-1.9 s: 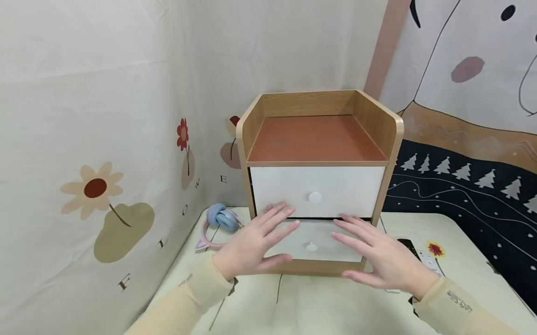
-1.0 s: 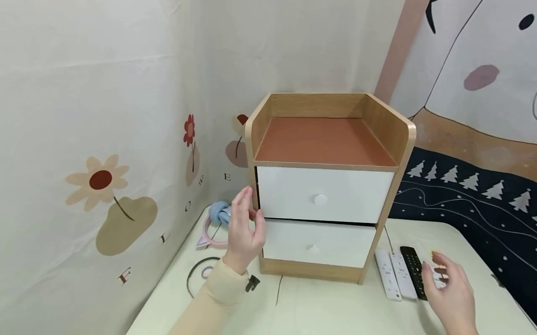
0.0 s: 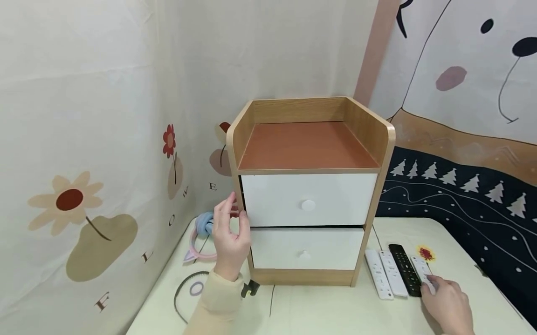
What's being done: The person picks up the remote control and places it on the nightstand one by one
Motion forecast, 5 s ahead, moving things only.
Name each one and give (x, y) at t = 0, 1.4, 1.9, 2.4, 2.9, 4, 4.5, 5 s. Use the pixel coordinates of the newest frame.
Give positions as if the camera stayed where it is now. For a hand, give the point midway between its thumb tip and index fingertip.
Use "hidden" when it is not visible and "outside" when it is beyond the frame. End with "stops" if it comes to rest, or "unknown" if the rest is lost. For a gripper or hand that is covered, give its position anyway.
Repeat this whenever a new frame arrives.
white remote control: (424, 274) (423, 257) (406, 240) (392, 220) (333, 188) (305, 159) (292, 150) (281, 143)
right hand: (426, 285) (420, 267) (403, 255) (393, 245) (339, 211) (305, 167) (290, 159) (278, 153)

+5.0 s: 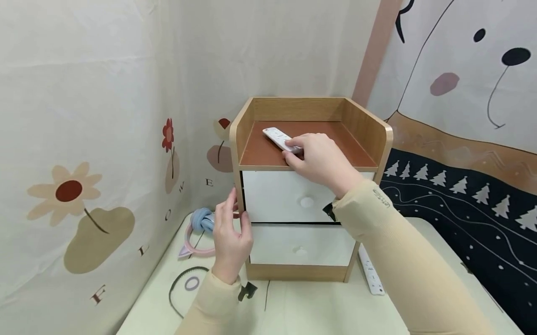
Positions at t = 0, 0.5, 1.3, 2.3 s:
white remote control: (282, 140) (274, 136) (267, 132) (267, 133)
right hand: (279, 150) (269, 144) (261, 138) (266, 136)

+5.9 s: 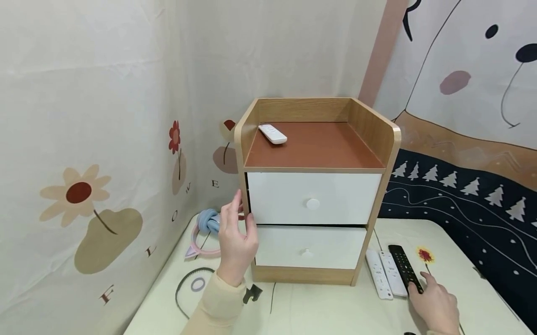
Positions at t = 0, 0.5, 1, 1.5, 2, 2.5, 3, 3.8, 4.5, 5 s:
black remote control: (405, 269) (406, 269) (406, 269) (407, 267) (401, 248) (400, 228) (406, 217) (353, 183) (329, 156) (326, 150)
right hand: (415, 283) (409, 283) (405, 284) (406, 281) (399, 263) (398, 251) (401, 250) (358, 211) (332, 182) (327, 168)

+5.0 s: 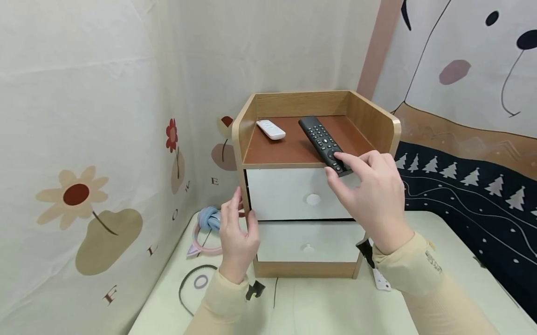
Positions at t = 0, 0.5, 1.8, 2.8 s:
black remote control: (326, 145) (324, 147) (308, 134) (295, 128)
right hand: (327, 163) (325, 156) (302, 142) (291, 135)

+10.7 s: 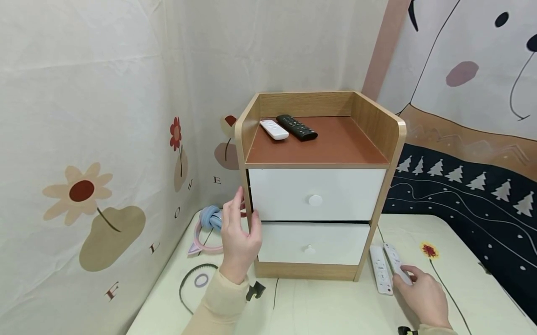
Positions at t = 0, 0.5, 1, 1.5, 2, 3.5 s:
white remote control: (397, 265) (397, 264) (390, 252) (386, 242) (392, 226) (368, 172)
right hand: (394, 273) (393, 272) (387, 262) (379, 250) (387, 241) (368, 193)

